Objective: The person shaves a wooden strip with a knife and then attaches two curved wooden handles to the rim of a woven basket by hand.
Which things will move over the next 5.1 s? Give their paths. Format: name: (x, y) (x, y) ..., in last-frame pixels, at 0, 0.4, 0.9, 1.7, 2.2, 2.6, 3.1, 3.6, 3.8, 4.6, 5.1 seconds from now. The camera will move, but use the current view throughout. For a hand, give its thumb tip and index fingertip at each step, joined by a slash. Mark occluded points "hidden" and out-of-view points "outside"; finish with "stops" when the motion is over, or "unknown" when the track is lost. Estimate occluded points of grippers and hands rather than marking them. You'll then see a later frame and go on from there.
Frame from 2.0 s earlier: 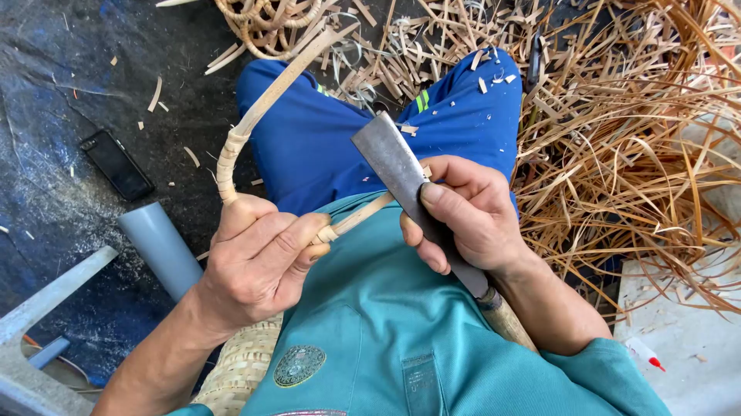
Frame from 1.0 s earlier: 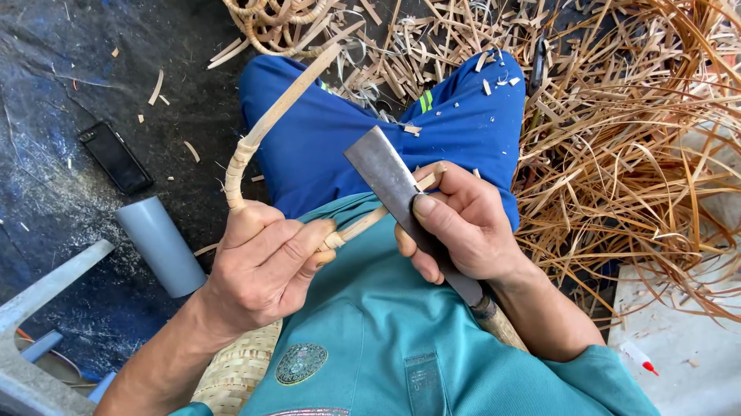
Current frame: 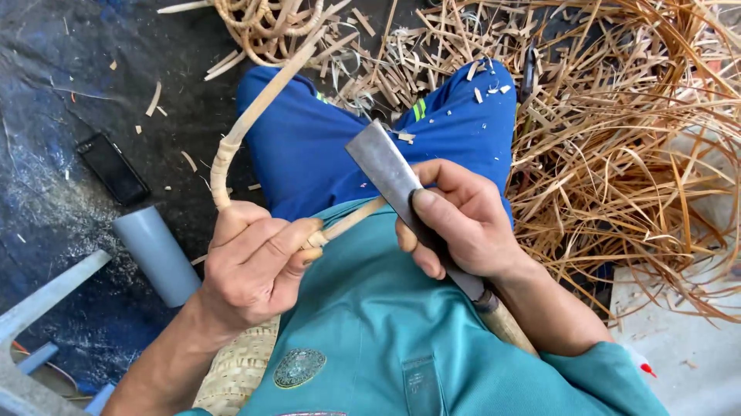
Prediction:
broad knife with wooden handle: (431, 235) (429, 234) (607, 206) (529, 229) (511, 235) hidden hidden hidden hidden hidden hidden
U-shaped wrapped rattan handle: (226, 213) (226, 212) (159, 153) hidden hidden hidden hidden (215, 40) (238, 51) (260, 71) (138, 76)
U-shaped wrapped rattan handle: hidden hidden hidden hidden hidden hidden hidden outside (280, 17) (276, 70) (148, 71)
left hand: (317, 243)/(314, 218) (322, 245)/(315, 221) (246, 158)/(242, 149) (289, 67)/(262, 42) (267, 57)/(253, 42) (255, 75)/(228, 65) (236, 58)/(206, 58) (224, 46)/(216, 42) (236, 44)/(245, 46) (276, 111)/(271, 68) (178, 103)/(171, 87)
right hand: (422, 193)/(399, 188) (420, 191)/(392, 188) (646, 152)/(639, 153) (560, 201)/(550, 204) (520, 226)/(515, 236) (539, 154)/(545, 155) (232, 28)/outside outside (300, 56)/(292, 41) (299, 121)/(287, 112) (235, 105)/(213, 81)

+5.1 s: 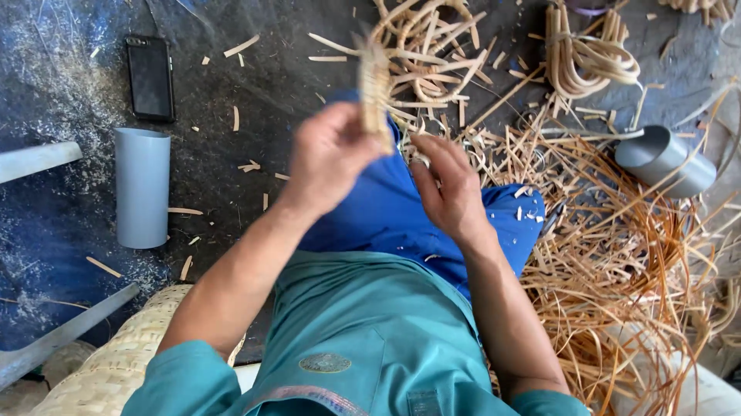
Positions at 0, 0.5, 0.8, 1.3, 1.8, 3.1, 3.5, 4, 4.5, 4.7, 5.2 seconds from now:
U-shaped wrapped rattan handle: (368, 98) (252, 61) (285, 63) (374, 110) (432, 133) (223, 51) (245, 46) (251, 50) (413, 117) (421, 125) (410, 130)
U-shaped wrapped rattan handle: (380, 102) (274, 72) (310, 70) (389, 110) (436, 132) (238, 53) (257, 54) (263, 68) stops
U-shaped wrapped rattan handle: hidden (367, 77) (397, 85) (427, 137) (443, 139) (241, 46) (259, 49) (267, 71) stops
U-shaped wrapped rattan handle: hidden hidden hidden hidden hidden hidden (369, 47) (382, 62) (432, 122) (437, 128) (421, 128)
left hand: (383, 139)/(382, 122) (290, 96)/(282, 83) (320, 103)/(311, 81) (391, 144)/(388, 122) (435, 165)/(436, 140) (240, 77)/(232, 60) (258, 75)/(252, 65) (286, 83)/(268, 69) (420, 150)/(414, 124) (425, 158)/(419, 131) (418, 167)/(408, 141)
right hand: (414, 165)/(415, 139) (384, 94)/(381, 86) (412, 109)/(409, 97) (428, 170)/(425, 160) (433, 186)/(431, 173) (379, 118)/(373, 108) (368, 83)/(374, 79) (395, 78)/(403, 76) (413, 168)/(418, 151) (410, 180)/(415, 166) (402, 180)/(405, 160)

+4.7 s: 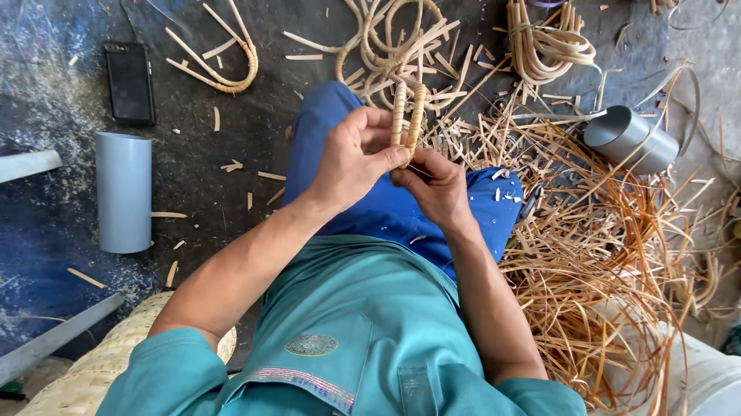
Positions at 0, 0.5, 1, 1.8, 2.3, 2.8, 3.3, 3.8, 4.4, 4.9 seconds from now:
U-shaped wrapped rattan handle: (398, 116) (388, 120) (243, 45) (240, 52) stops
U-shaped wrapped rattan handle: (416, 119) (400, 119) (255, 40) (249, 45) stops
U-shaped wrapped rattan handle: (351, 44) (351, 44) (351, 44) (351, 35) (379, 57) (330, 70) (266, 48) (359, 68) (405, 109) (390, 112)
U-shaped wrapped rattan handle: hidden hidden hidden (394, 97) (404, 93) (340, 80) (289, 66) (372, 75) (413, 111) (406, 114)
U-shaped wrapped rattan handle: hidden hidden hidden hidden hidden hidden (393, 69) (438, 92) (423, 118) (419, 115)
left hand: (407, 149)/(399, 123) (400, 159)/(388, 134) (246, 68)/(248, 59) (343, 57)/(341, 46) (371, 97)/(372, 81) (345, 120)/(344, 104) (294, 93)/(285, 76) (379, 108)/(375, 93) (413, 146)/(410, 123) (409, 149)/(401, 124)
right hand: (394, 175)/(398, 160) (386, 175)/(388, 154) (403, 161)/(403, 150) (393, 110)/(391, 109) (399, 139)/(400, 130) (384, 145)/(388, 123) (396, 56)/(401, 36) (431, 133)/(442, 109) (405, 168)/(411, 149) (396, 168)/(399, 151)

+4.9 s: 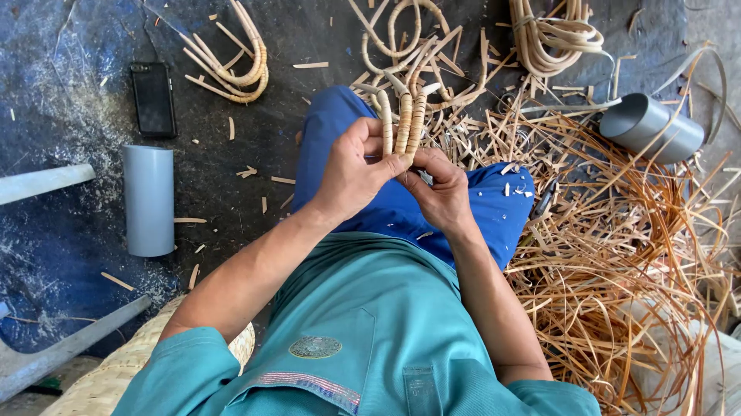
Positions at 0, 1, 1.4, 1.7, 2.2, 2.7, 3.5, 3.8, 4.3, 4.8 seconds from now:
U-shaped wrapped rattan handle: (387, 122) (391, 135) (382, 125) (375, 134) (226, 132) (216, 173) (365, 79) (377, 87) (350, 102) (233, 161)
U-shaped wrapped rattan handle: (404, 122) (409, 136) (399, 125) (397, 130) (242, 130) (245, 173) stops
U-shaped wrapped rattan handle: (417, 122) (420, 143) (411, 125) (410, 128) (247, 132) (250, 167) stops
U-shaped wrapped rattan handle: hidden hidden hidden hidden hidden (382, 53) (393, 82) (388, 88) (366, 100) (236, 156)
left hand: (408, 156)/(399, 133) (406, 170)/(406, 149) (406, 158)/(396, 139) (396, 166)/(385, 149) (246, 154)/(232, 145) (231, 179)/(213, 174) (384, 109)/(375, 97) (387, 118)/(388, 103) (358, 135)/(360, 122) (233, 184)/(231, 176)
right hand: (398, 174)/(399, 158) (428, 137)/(423, 116) (401, 177)/(405, 159) (390, 186)/(391, 167) (391, 162)/(393, 153) (384, 64)/(374, 51) (384, 132)/(385, 118) (381, 145)/(380, 130) (367, 155)/(365, 138) (401, 82)/(397, 67)

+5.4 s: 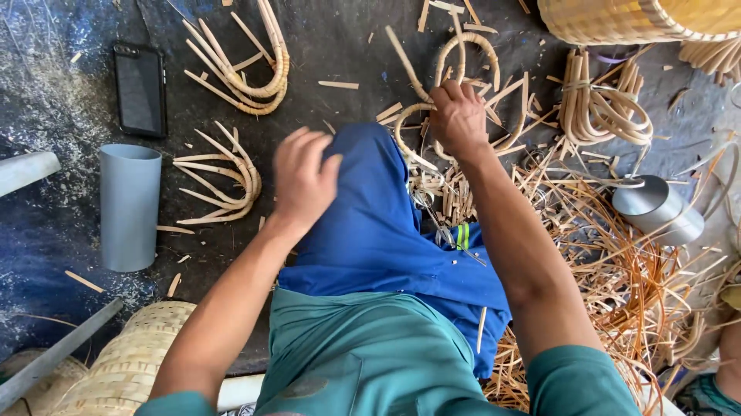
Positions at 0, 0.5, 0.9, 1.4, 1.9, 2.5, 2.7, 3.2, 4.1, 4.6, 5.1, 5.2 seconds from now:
U-shaped wrapped rattan handle: (442, 102) (465, 218) (484, 228) (483, 234) (457, 202) (371, 135) (391, 138) (355, 156) (477, 220) (478, 227) (465, 176) (450, 160)
U-shaped wrapped rattan handle: (452, 133) (513, 197) (531, 237) (490, 236) (469, 204) (385, 140) (406, 141) (372, 159) (489, 225) (490, 236) (483, 182) (467, 166)
U-shaped wrapped rattan handle: hidden hidden hidden hidden (452, 144) (452, 144) (452, 144) (473, 136) (488, 214) (492, 212) (501, 225) (504, 216)
left hand: (337, 157)/(328, 137) (455, 238)/(455, 226) (472, 272)/(467, 255) (487, 273)/(482, 254) (463, 242)/(460, 228) (388, 183)/(382, 159) (407, 185)/(401, 166) (379, 202)/(372, 178) (481, 265)/(481, 239) (482, 266)/(483, 244) (480, 228)/(476, 196) (467, 209)/(461, 180)
right hand: (437, 108)/(434, 97) (493, 215)/(506, 201) (498, 249)/(500, 246) (477, 274)/(477, 242) (453, 256)/(464, 224) (475, 162)/(473, 153) (492, 167)/(491, 151) (481, 162)/(483, 150) (452, 256)/(459, 244) (458, 262)/(478, 252) (482, 247)/(493, 239) (483, 243)/(492, 233)

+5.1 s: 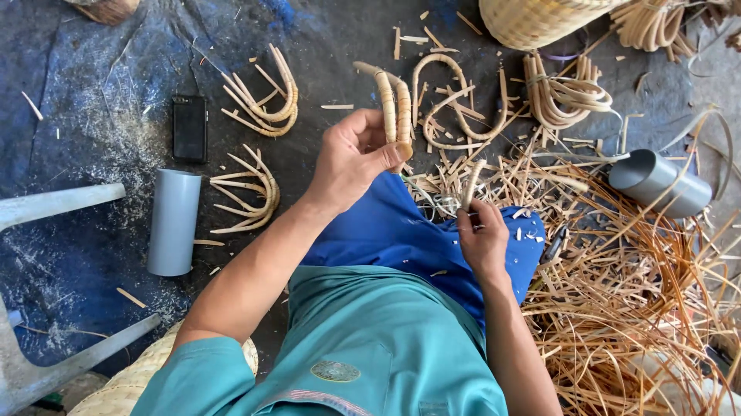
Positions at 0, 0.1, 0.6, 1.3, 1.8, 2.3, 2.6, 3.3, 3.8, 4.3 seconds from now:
U-shaped wrapped rattan handle: (388, 109) (382, 107) (371, 110) (379, 78) (458, 137) (455, 159) (446, 153) (438, 149) (353, 12) (347, 27)
U-shaped wrapped rattan handle: (403, 111) (396, 109) (385, 111) (397, 83) (466, 141) (466, 164) (462, 161) (462, 153) (363, 15) (353, 31)
U-shaped wrapped rattan handle: (471, 187) (470, 176) (398, 123) (412, 95) (475, 146) (466, 168) (468, 171) (468, 163) (513, 140) (485, 99)
U-shaped wrapped rattan handle: (486, 135) (486, 135) (486, 135) (497, 96) (472, 153) (462, 164) (465, 169) (469, 160) hidden hidden
left hand: (409, 148)/(405, 128) (403, 143)/(398, 125) (389, 138)/(384, 124) (406, 120)/(395, 100) (462, 176)/(456, 156) (458, 193)/(455, 176) (455, 185)/(449, 170) (459, 186)/(443, 173) (353, 39)/(351, 24) (339, 35)/(330, 21)
right hand: (459, 211)/(466, 201) (457, 204)/(462, 193) (406, 162)/(407, 144) (507, 117)/(511, 104) (456, 194)/(465, 173) (442, 206)/(463, 173) (444, 204)/(458, 176) (433, 207)/(440, 190) (480, 161)/(504, 156) (459, 112)/(459, 106)

